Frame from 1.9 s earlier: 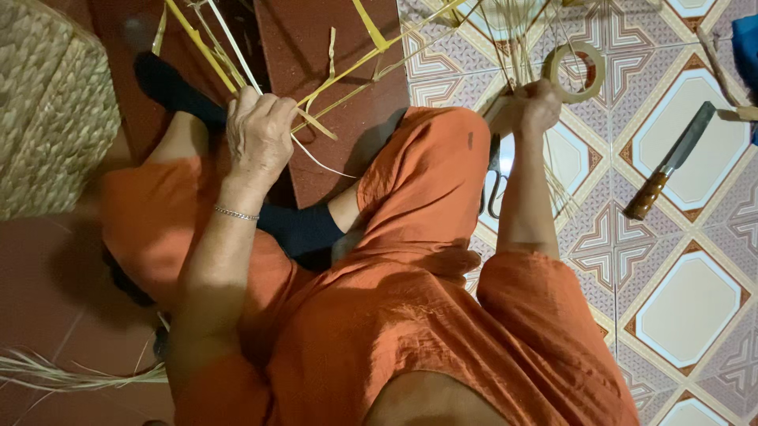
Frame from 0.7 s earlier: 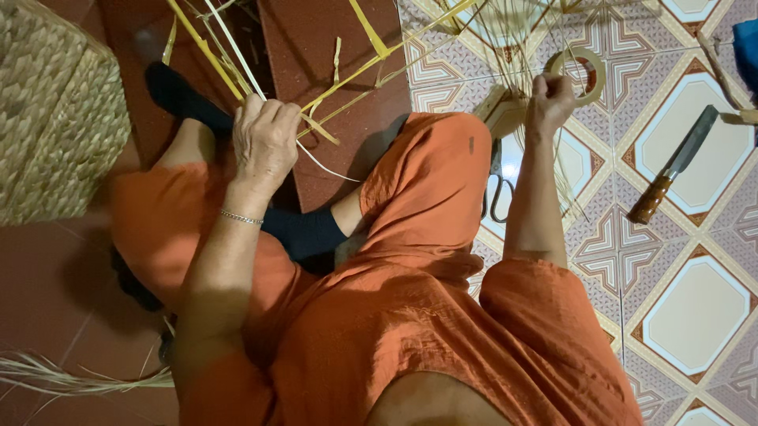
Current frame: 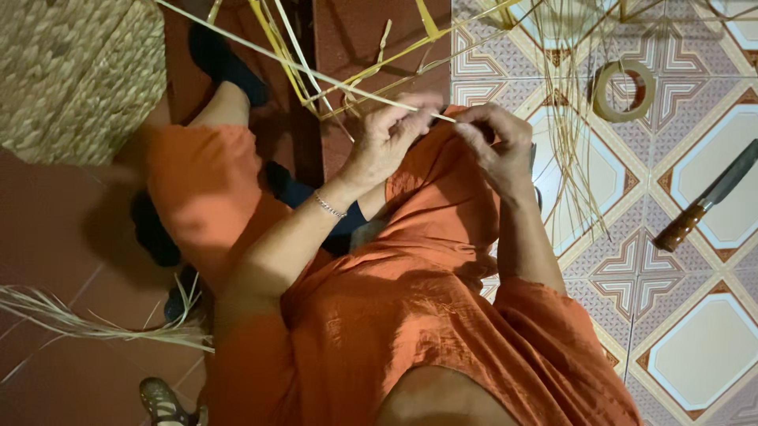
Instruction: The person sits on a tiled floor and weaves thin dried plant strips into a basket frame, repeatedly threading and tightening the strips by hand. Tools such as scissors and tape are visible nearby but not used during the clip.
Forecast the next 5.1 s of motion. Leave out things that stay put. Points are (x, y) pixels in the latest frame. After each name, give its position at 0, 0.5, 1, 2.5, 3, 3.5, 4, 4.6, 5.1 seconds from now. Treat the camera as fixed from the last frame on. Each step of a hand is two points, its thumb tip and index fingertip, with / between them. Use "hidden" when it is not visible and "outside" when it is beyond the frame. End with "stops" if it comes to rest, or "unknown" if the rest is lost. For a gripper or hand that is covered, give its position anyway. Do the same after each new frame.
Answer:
pale dried plant strip: (326, 79) (318, 72) (281, 56) (353, 99) (341, 78) (339, 71) (337, 67) (326, 58) (341, 54)
crinkled tan binding strip: (384, 41) (384, 41) (369, 87) hidden (394, 90) (378, 84) (373, 77) (401, 87) (400, 65)
yellow wire basket frame: (391, 59) (391, 59) (391, 59) (364, 80) (393, 71) (396, 69) (397, 66) (431, 37) (400, 63)
left hand: (424, 118)/(431, 102) (312, 69)/(326, 64) (227, 36)/(247, 37) (347, 86)/(347, 82) (344, 90)/(348, 85) (342, 89)/(344, 76) (342, 86)/(347, 72) (351, 94)/(342, 66) (352, 92)/(355, 86)
right hand: (463, 124)/(467, 122) (392, 116)/(390, 117) (368, 119)/(369, 121) (396, 52)/(396, 59) (360, 116)/(371, 123) (348, 125)/(351, 126) (353, 122)/(357, 125) (401, 45)/(395, 60) outside/(405, 10)

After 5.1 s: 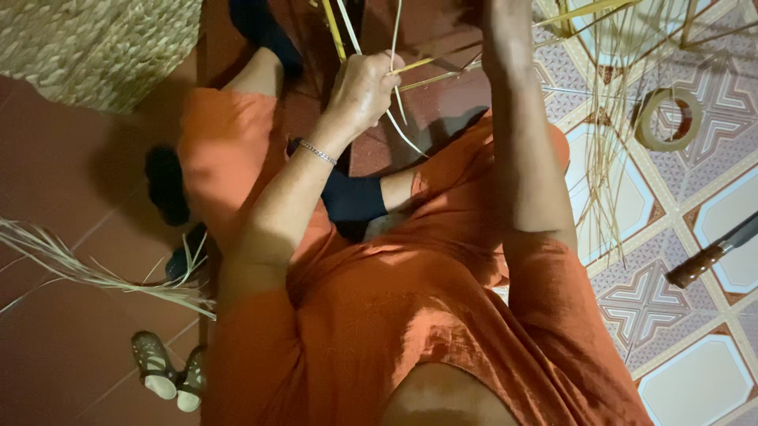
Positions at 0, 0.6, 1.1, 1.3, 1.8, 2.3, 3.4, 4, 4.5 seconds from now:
pale dried plant strip: (396, 33) (383, 31) (405, 26) (403, 30) (387, 31) (401, 29) (311, 18) (307, 8) outside
pale dried plant strip: hidden hidden hidden hidden hidden hidden hidden (614, 109) (631, 78)
crinkled tan binding strip: (450, 53) (419, 69) (427, 26) (422, 23) (415, 77) (417, 7) (457, 69) (425, 40) (425, 40)
yellow wire basket frame: (456, 51) (467, 47) (451, 57) (464, 48) (471, 48) (450, 52) (447, 54) (448, 60) (440, 53)
left hand: (400, 74)/(404, 69) (395, 82)/(398, 42) (405, 75)/(408, 74) (402, 73)/(406, 79) (389, 77)/(401, 44) (405, 73)/(410, 65) (386, 80)/(408, 68) (390, 79)/(397, 69) (394, 76)/(394, 64)
right hand: outside (444, 59)/(437, 77) outside (442, 60)/(437, 73) (436, 69)/(430, 81) outside (448, 100)/(454, 97) (595, 146)/(596, 145) (624, 107)/(628, 108)

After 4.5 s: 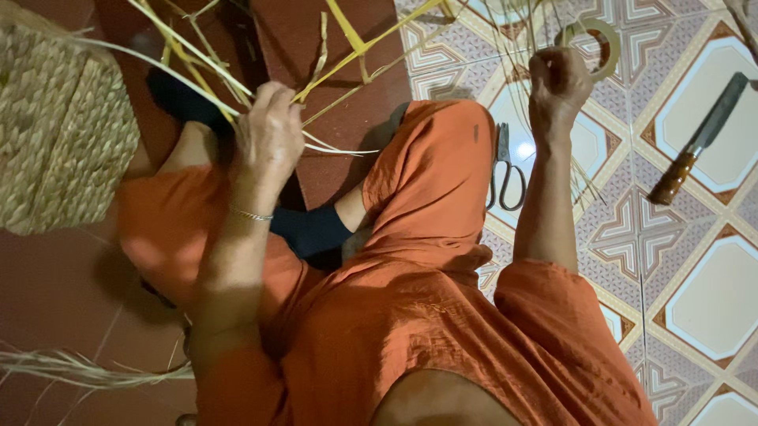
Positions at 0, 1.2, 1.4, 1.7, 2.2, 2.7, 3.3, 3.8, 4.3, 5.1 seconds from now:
pale dried plant strip: (166, 67) (228, 71) stops
pale dried plant strip: (531, 30) (238, 73) (261, 79) (249, 76) (271, 70) (269, 58) (266, 61) (287, 74) (298, 86) (293, 74)
crinkled tan binding strip: (322, 53) (322, 53) (322, 53) (303, 54) (327, 62) (317, 101) (321, 103) (350, 63) (332, 61) (309, 59)
yellow wire basket frame: (334, 69) (339, 70) (339, 70) (339, 70) (339, 70) (339, 70) (338, 67) (323, 95) (338, 97) (352, 67)
left hand: (297, 105)/(293, 93) (175, 67)/(193, 66) (225, 53)/(229, 43) (218, 56)/(216, 51) (224, 48)/(225, 45) (276, 66)/(279, 59) (284, 72)/(283, 71) (297, 80)/(286, 69) (309, 89)/(308, 79) (307, 90)/(308, 95)
right hand: (535, 59)/(538, 60) (397, 126)/(398, 120) (318, 122)/(305, 95) (301, 111)/(299, 85) (316, 104)/(332, 107) (318, 110)/(313, 93) (331, 100)/(343, 108) (326, 37)/(317, 42) (336, 74)/(342, 74) (330, 122)/(344, 127)

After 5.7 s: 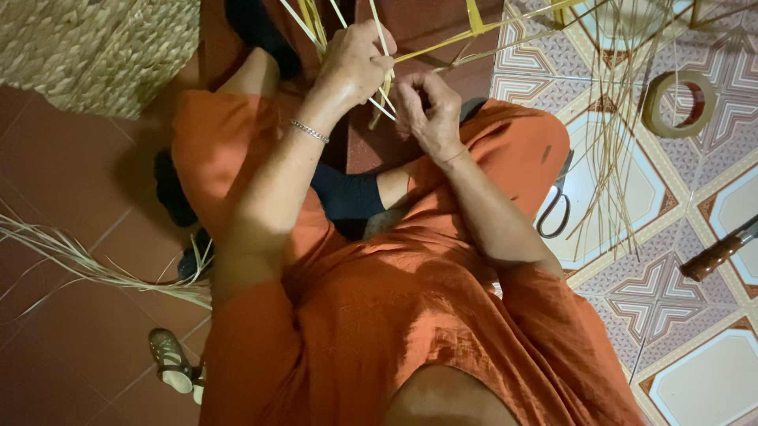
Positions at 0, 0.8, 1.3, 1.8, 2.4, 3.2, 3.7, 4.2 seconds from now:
pale dried plant strip: (379, 26) (368, 19) (368, 12) (380, 9) (371, 12) (372, 15) (356, 9) outside
crinkled tan binding strip: (381, 101) (402, 78) (434, 16) (403, 72) (396, 48) (405, 62) (417, 59) (435, 48)
left hand: (386, 58)/(388, 51) (384, 66)/(392, 35) (393, 58)/(388, 39) (395, 60)/(397, 63) (391, 59)/(393, 30) (397, 62)/(401, 53) (371, 41)/(376, 30) (392, 60)/(413, 46)
right hand: (394, 89)/(397, 90) (423, 73)/(429, 98) outside (437, 38)/(425, 50) (447, 4)/(432, 25) (416, 70)/(419, 69) (412, 67)/(424, 73) (581, 69)/(579, 69)

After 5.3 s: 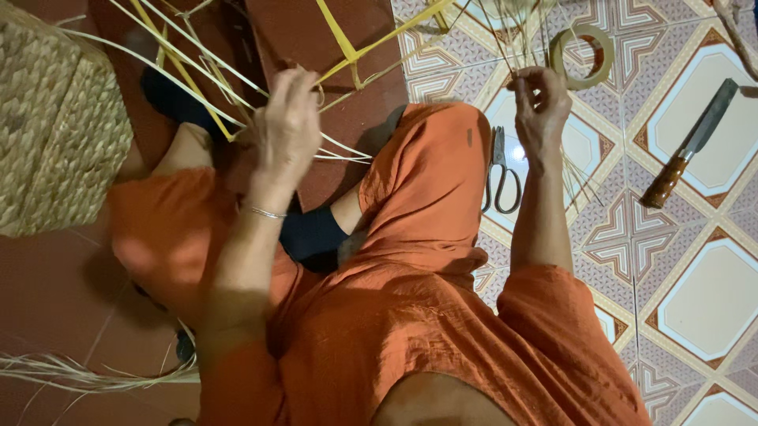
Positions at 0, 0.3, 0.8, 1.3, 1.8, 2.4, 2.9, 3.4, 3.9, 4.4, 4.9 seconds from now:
pale dried plant strip: (497, 41) (344, 45) (218, 93) outside (273, 61) (275, 57) (274, 67) (312, 120) (310, 99) (289, 72) (267, 62)
crinkled tan binding strip: (317, 95) (317, 95) (317, 95) (317, 95) (309, 98) (300, 102) (356, 146) (345, 112) (338, 87) (306, 111) (296, 111)
yellow wire basket frame: (340, 66) (340, 66) (340, 66) (340, 66) (340, 66) (340, 66) (327, 96) (325, 96) (323, 74) (333, 70) (330, 69)
left hand: (320, 95)/(318, 77) (428, 118)/(429, 99) (37, 101)/(34, 56) outside (206, 32)/(201, 30) (285, 61)/(289, 68) (283, 70)/(286, 72) (296, 82)/(294, 92) (298, 84)/(296, 85) (302, 86)/(304, 89) (296, 85)/(294, 85)
right hand: (519, 79)/(519, 75) (472, 111)/(471, 105) (515, 106)/(512, 109) (310, 114)/(300, 85) (313, 115)/(316, 112) (317, 113)/(317, 110) (354, 56)/(352, 74) (323, 49)/(325, 59) (332, 112)/(333, 112) (328, 115)/(327, 104) (319, 116)/(322, 118)

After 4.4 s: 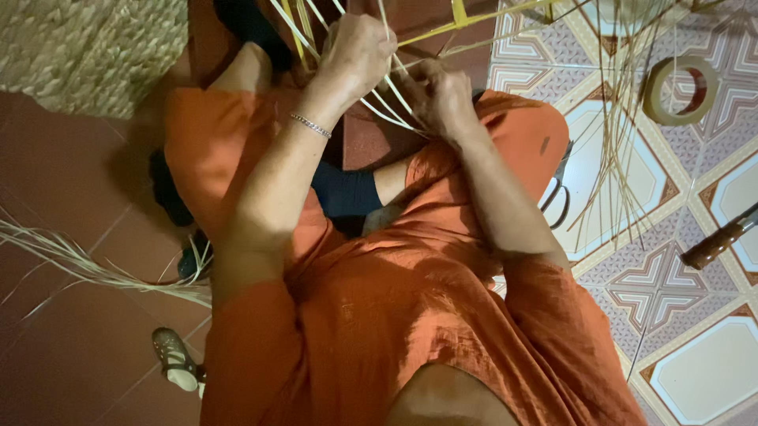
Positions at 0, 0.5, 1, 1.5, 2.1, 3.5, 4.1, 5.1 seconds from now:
pale dried plant strip: (385, 24) (370, 5) (379, 5) (382, 2) outside outside outside outside
crinkled tan binding strip: (409, 66) (396, 64) (413, 62) (410, 38) (407, 57) (416, 47) (405, 39) (417, 52)
left hand: (394, 42)/(393, 46) (391, 39)/(389, 38) (394, 47)/(401, 2) (401, 48)/(400, 27) (393, 42)/(396, 44) (395, 50)/(395, 21) (397, 43)/(405, 39) (389, 30)/(395, 21)
right hand: (410, 80)/(413, 69) (400, 78)/(401, 82) (426, 72)/(433, 74) outside (417, 71)/(428, 64) (425, 56)/(437, 56) outside (412, 64)/(421, 66)

